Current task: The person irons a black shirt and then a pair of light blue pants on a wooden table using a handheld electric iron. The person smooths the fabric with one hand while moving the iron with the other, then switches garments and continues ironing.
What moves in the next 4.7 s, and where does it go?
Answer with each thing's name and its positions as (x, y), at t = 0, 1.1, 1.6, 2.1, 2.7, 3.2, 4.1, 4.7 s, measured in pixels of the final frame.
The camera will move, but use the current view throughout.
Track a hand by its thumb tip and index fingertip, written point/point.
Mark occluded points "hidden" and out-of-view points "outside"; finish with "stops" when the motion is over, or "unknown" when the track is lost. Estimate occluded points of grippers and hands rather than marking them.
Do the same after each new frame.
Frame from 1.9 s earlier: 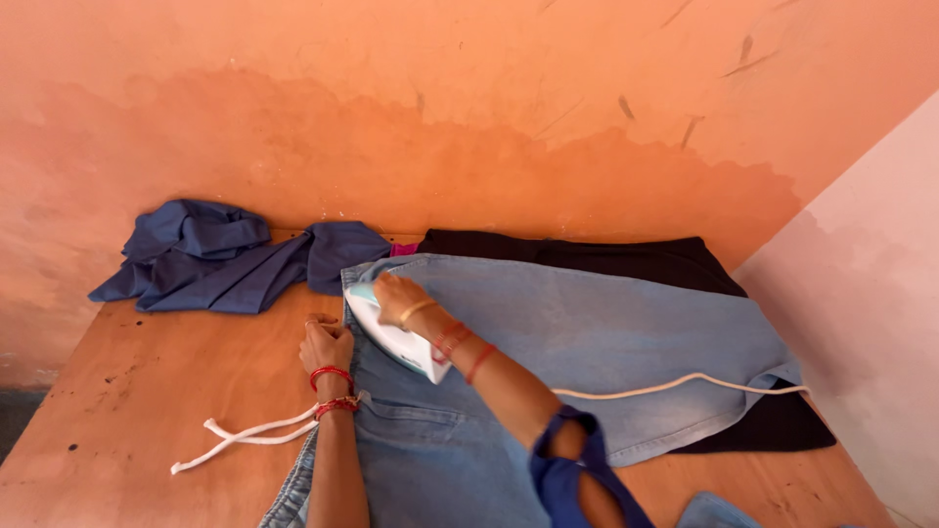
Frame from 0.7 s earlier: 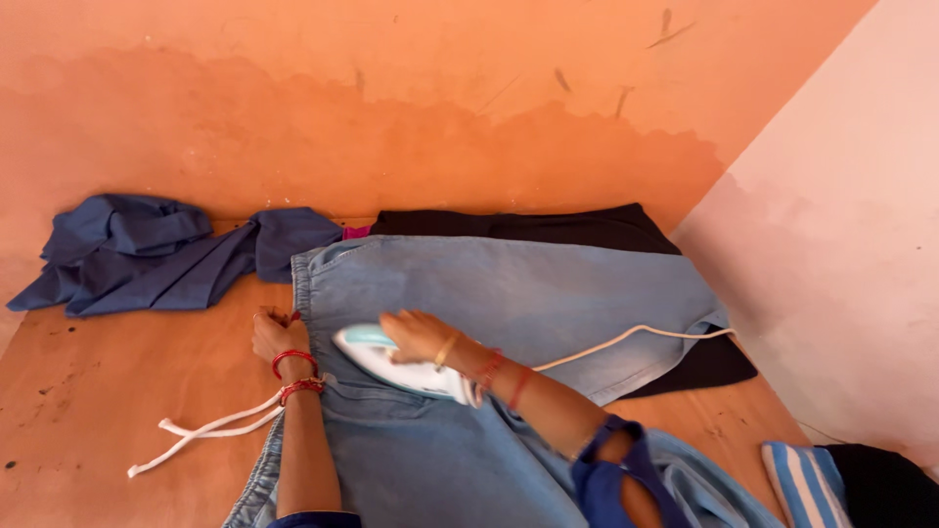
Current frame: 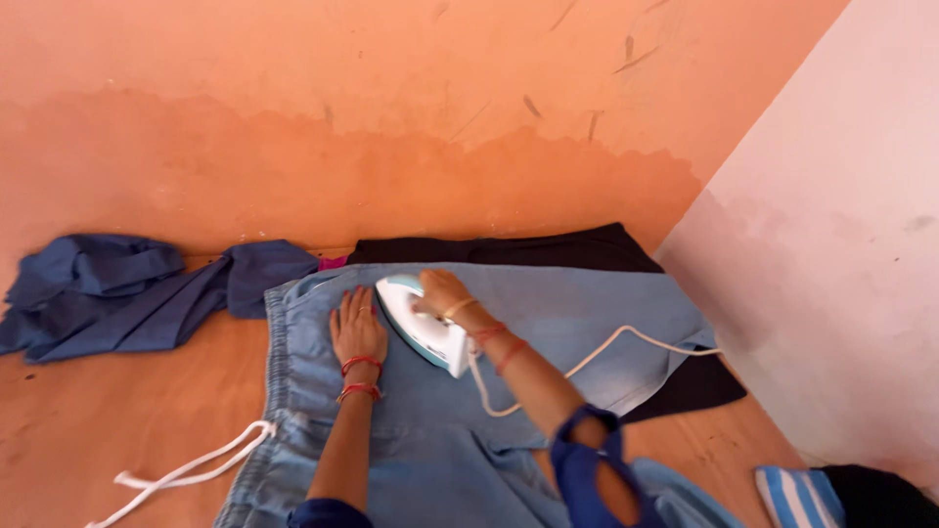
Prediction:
white and teal electric iron: (424, 324) (478, 317) (487, 303) (541, 319) (529, 289) (632, 307) (599, 306) (634, 337)
left hand: (372, 311)/(369, 290) (386, 314)/(363, 288) (382, 313)/(361, 288) (381, 313)/(362, 289) (375, 312)/(365, 293) (365, 299)/(363, 284) (510, 301)/(504, 282) (505, 301)/(501, 283)
right hand: (414, 308)/(426, 288) (470, 297)/(476, 284) (478, 288)/(487, 282) (532, 305)/(545, 296) (524, 279)/(529, 261) (630, 297)/(633, 280) (600, 303)/(595, 290) (637, 339)/(629, 323)

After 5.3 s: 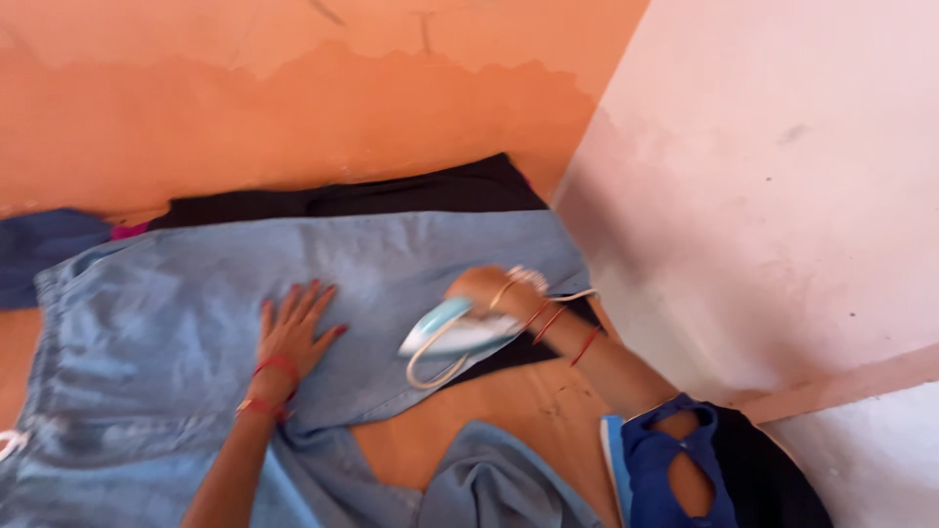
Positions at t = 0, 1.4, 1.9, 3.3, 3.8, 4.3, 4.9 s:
white and teal electric iron: (462, 327) (470, 326) (327, 399) (561, 363) (587, 399) (585, 416) (585, 416)
light blue drawstring pants: (249, 367) (249, 367) (249, 367) (249, 367) (249, 367) (249, 367) (308, 347)
left hand: (340, 331)/(326, 290) (289, 400)/(243, 347) (255, 382)/(247, 346) (268, 386)/(250, 345) (267, 394)/(248, 353) (271, 402)/(254, 361) (261, 413)/(247, 377)
right hand: (468, 323)/(459, 311) (476, 330)/(468, 308) (345, 396)/(330, 374) (564, 366)/(587, 331) (579, 421)/(585, 417) (644, 335)/(652, 318) (581, 263)/(594, 251)

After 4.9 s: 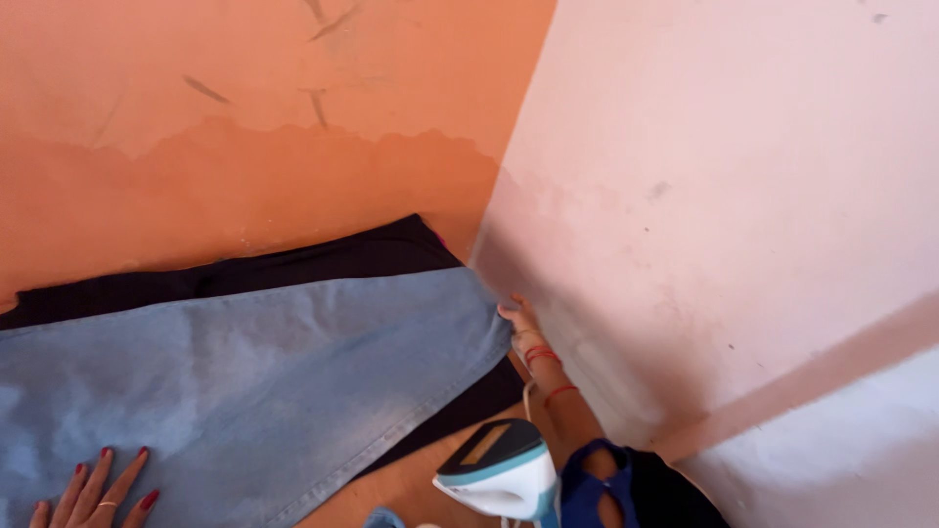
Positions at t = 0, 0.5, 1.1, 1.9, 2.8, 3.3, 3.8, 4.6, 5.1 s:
white and teal electric iron: (502, 474) (502, 474) (502, 474) (502, 474) (502, 474) (495, 454) (342, 422) (410, 294) (444, 315)
light blue drawstring pants: (205, 418) (178, 426) (177, 415) (189, 413) (134, 454) stops
left hand: (152, 499)/(134, 460) (156, 494)/(140, 450) (150, 485)/(134, 442) (149, 483)/(136, 439) (136, 480)/(106, 437) (144, 450)/(139, 411) (211, 403)/(191, 361) (200, 389)/(182, 353) (214, 396)/(176, 353)
right hand: (493, 298)/(507, 284) (408, 403)/(361, 413) (501, 313)/(498, 299) (436, 268)/(439, 260) (467, 320)/(476, 305) (507, 490)/(512, 471) (328, 399)/(354, 394) (395, 266)/(410, 260) (436, 290)/(450, 296)

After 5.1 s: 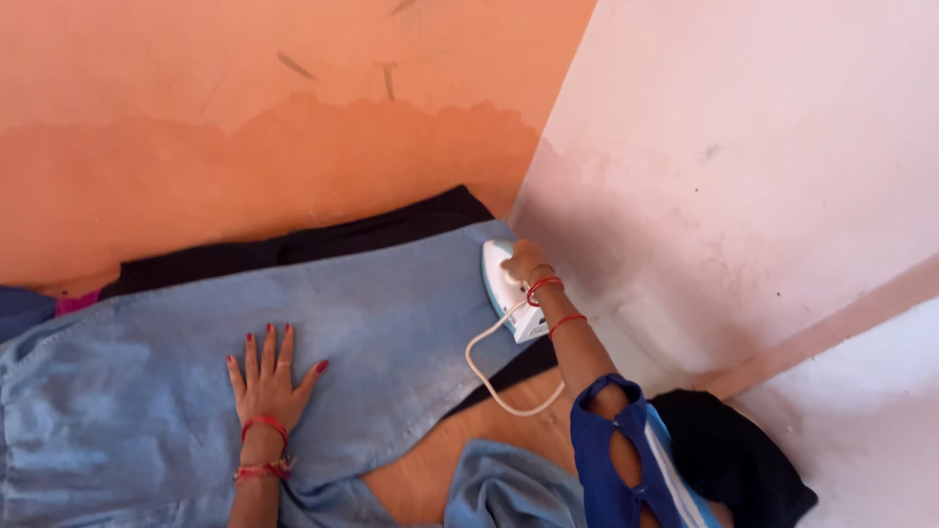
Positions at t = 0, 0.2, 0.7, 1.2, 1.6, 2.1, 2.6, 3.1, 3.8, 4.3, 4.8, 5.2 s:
white and teal electric iron: (512, 290) (514, 302) (430, 377) (459, 347) (501, 313) (403, 414) (515, 312) (418, 417) (551, 334) (574, 357) (620, 377) (537, 381)
left hand: (323, 366)/(287, 329) (325, 368)/(285, 327) (341, 448)/(299, 372) (343, 481)/(295, 391) (343, 479)/(293, 386) (337, 486)/(292, 392) (340, 486)/(294, 393) (339, 482)/(294, 389) (336, 474)/(289, 385) (336, 474)/(286, 386) unknown
right hand: (504, 267)/(516, 273) (505, 281)/(518, 283) (432, 388)/(419, 370) (462, 351)/(452, 342) (508, 314)/(497, 303) (409, 406)/(393, 405) (522, 308)/(508, 298) (425, 408)/(412, 403) (560, 343)/(570, 319) (580, 370)/(589, 365) (630, 403)/(648, 389) (542, 394)/(547, 377)

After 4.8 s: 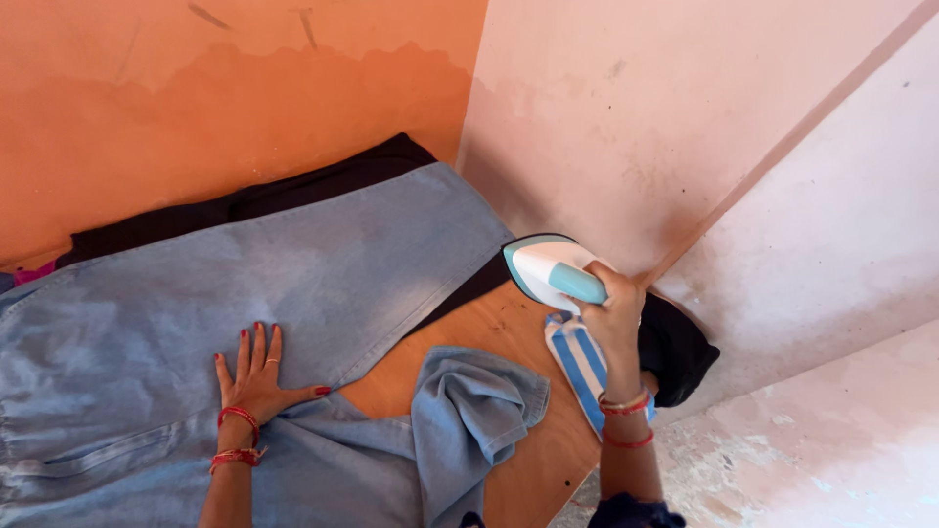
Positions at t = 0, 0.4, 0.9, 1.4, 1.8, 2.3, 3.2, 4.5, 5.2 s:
white and teal electric iron: (555, 274) (494, 299) (513, 295) (505, 299) stops
light blue drawstring pants: (264, 346) (264, 346) (264, 346) (264, 346) (256, 391) (253, 399) (276, 316) (267, 317) (265, 319)
right hand: (562, 291)/(574, 277) (498, 307)/(502, 293) (521, 305)/(526, 303) (447, 390)/(473, 347) outside (438, 386)/(445, 379) (352, 227)/(364, 225) (336, 228)/(346, 228) (363, 208)/(371, 195)

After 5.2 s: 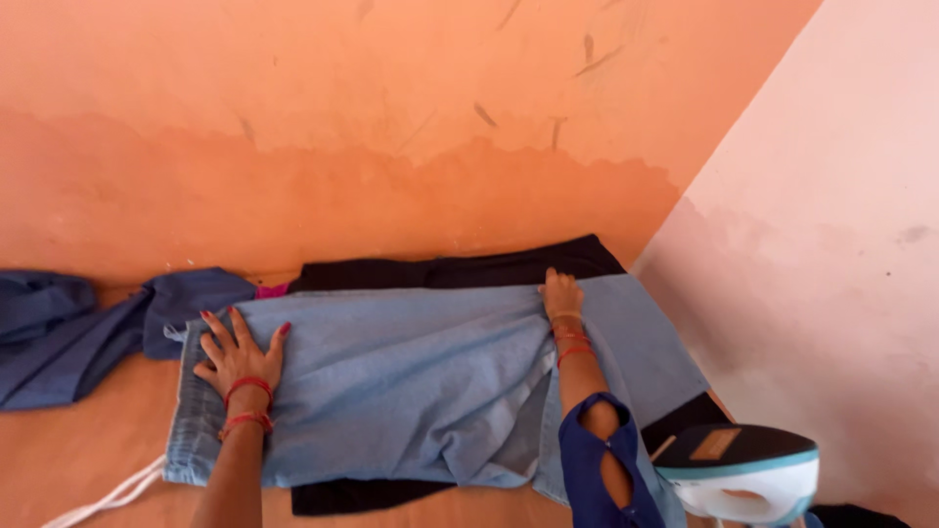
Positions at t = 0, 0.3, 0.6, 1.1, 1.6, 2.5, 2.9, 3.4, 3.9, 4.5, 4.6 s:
light blue drawstring pants: (418, 381) (415, 383) (413, 381) (424, 406) (425, 414) (421, 416) (421, 416) (421, 416) (426, 405) (419, 381) (408, 384)
left hand: (284, 326)/(228, 306) (282, 330)/(226, 309) (239, 358)/(220, 342) (201, 458)/(200, 430) (192, 458)/(191, 432) (355, 406)/(331, 363) (351, 439)/(306, 383) (351, 453)/(326, 394) (344, 454)/(319, 399) (447, 505)/(480, 483) (438, 516)/(474, 494)
right hand: (537, 286)/(549, 274) (510, 305)/(517, 297) (477, 452)/(485, 439) (478, 473)/(484, 463) outside/(469, 513) (389, 395)/(394, 353) (509, 343)/(524, 317) (534, 427)/(540, 385) (564, 413)/(549, 413) (626, 507)/(615, 497) (718, 500)/(738, 501)

